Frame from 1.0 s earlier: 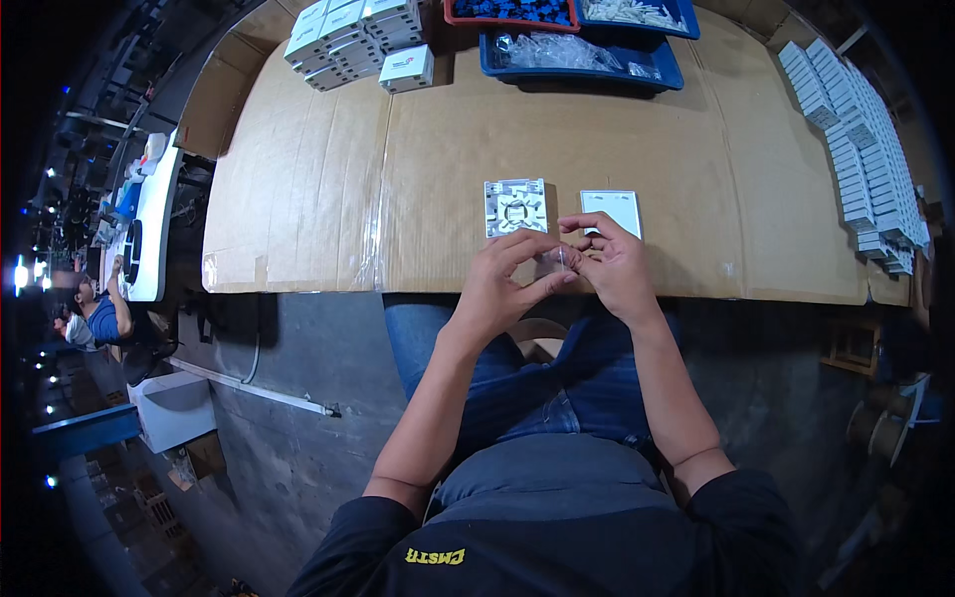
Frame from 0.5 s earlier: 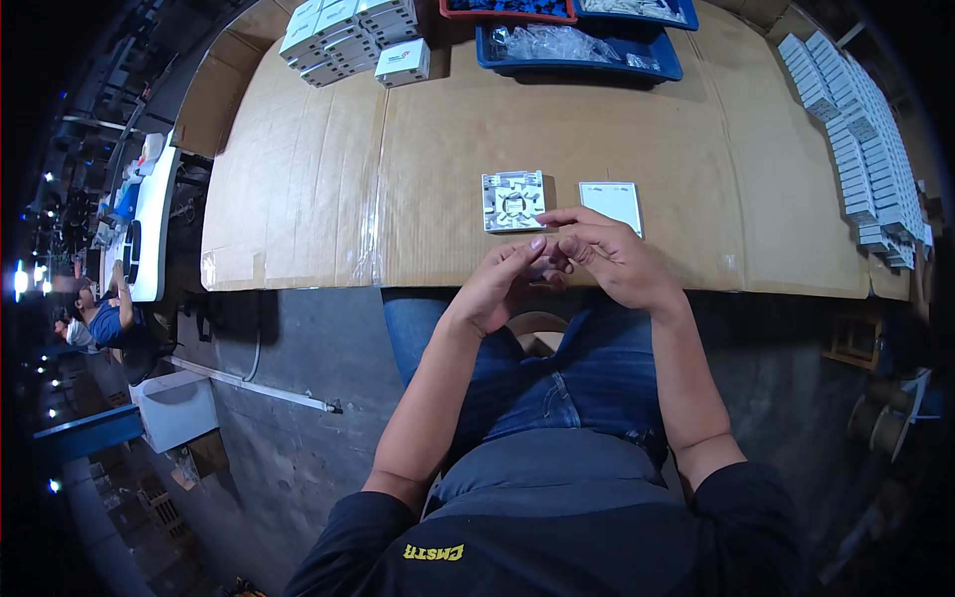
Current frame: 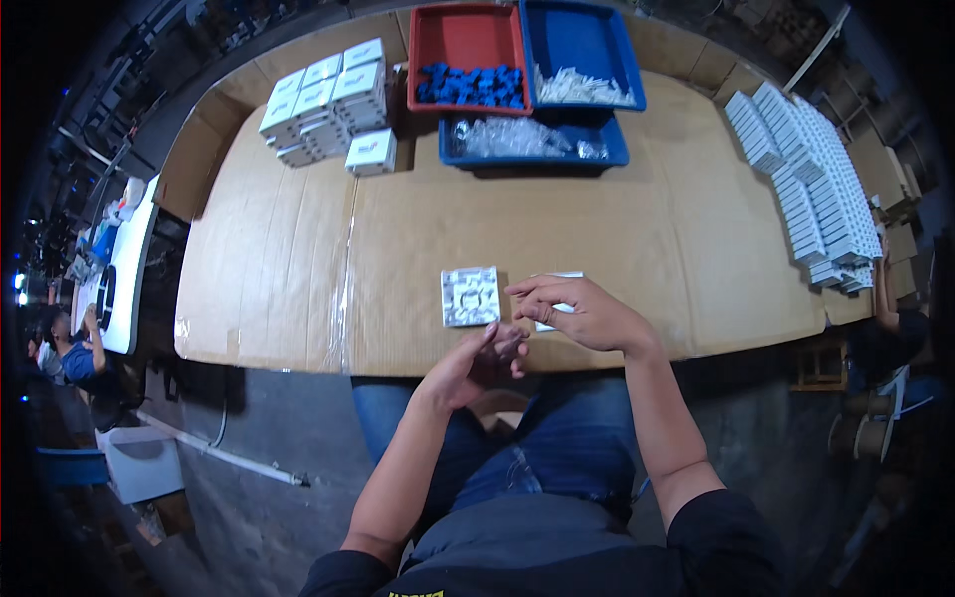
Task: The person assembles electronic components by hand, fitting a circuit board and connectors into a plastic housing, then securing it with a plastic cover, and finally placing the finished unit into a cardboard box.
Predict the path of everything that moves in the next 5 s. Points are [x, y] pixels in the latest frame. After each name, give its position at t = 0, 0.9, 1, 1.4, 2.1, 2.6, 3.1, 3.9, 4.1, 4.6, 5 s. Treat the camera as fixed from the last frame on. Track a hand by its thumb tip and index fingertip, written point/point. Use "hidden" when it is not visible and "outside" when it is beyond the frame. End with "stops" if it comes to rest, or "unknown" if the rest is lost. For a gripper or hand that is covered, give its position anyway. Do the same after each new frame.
small clear plastic bag: [506, 345] [515, 359] [516, 358] [517, 357] [517, 357] [518, 358] [524, 356] [516, 324] [519, 327] [519, 340] [515, 335]
white plastic wall plug: hidden hidden hidden hidden hidden hidden [609, 59] [543, 240] [536, 297] [513, 327] hidden
left hand: [490, 322]/[518, 336] [501, 332]/[536, 360] [503, 332]/[538, 361] [505, 332]/[539, 362] [505, 332]/[540, 361] [506, 332]/[539, 361] [509, 331]/[543, 362] [500, 297]/[542, 317] [504, 298]/[545, 318] [507, 312]/[537, 322] [508, 317]/[534, 326]
right hand: [529, 310]/[517, 309] [588, 82]/[583, 81] [587, 82]/[583, 81] [583, 84]/[586, 82] [587, 83]/[589, 82] [591, 80]/[592, 78] [590, 63]/[594, 63] [545, 244]/[537, 234] [540, 294]/[540, 288] [523, 326]/[517, 326] [512, 328]/[506, 334]

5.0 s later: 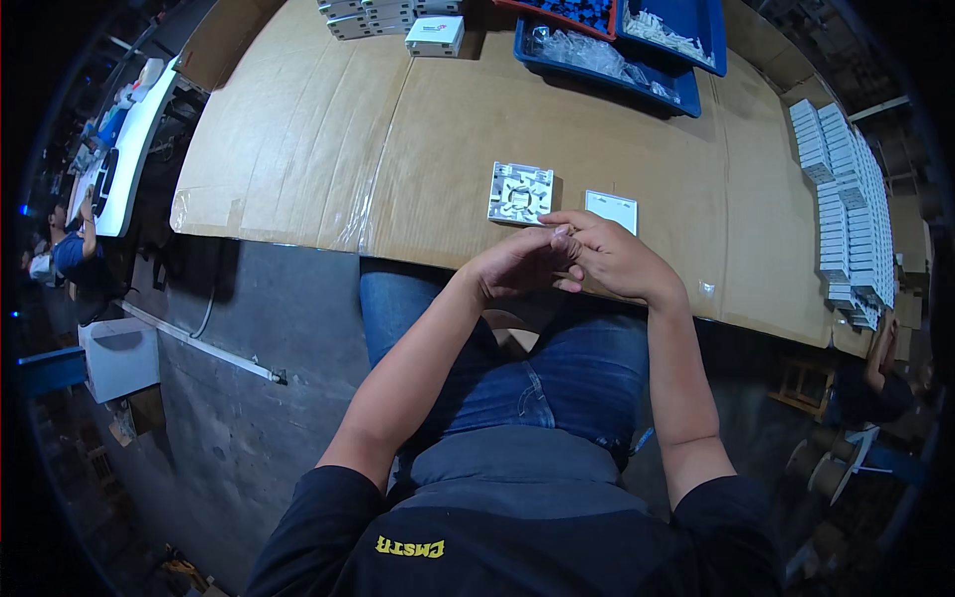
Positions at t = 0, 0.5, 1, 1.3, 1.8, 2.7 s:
left hand: [559, 227]/[582, 244] [548, 215]/[582, 247] [557, 222]/[592, 256] [563, 226]/[596, 258] [567, 226]/[599, 259] [555, 215]/[593, 232]
right hand: [564, 238]/[552, 245] [593, 198]/[581, 197] [683, 36]/[677, 33] [670, 18]/[659, 14] [668, 22]/[662, 17] [688, 106]/[682, 93]

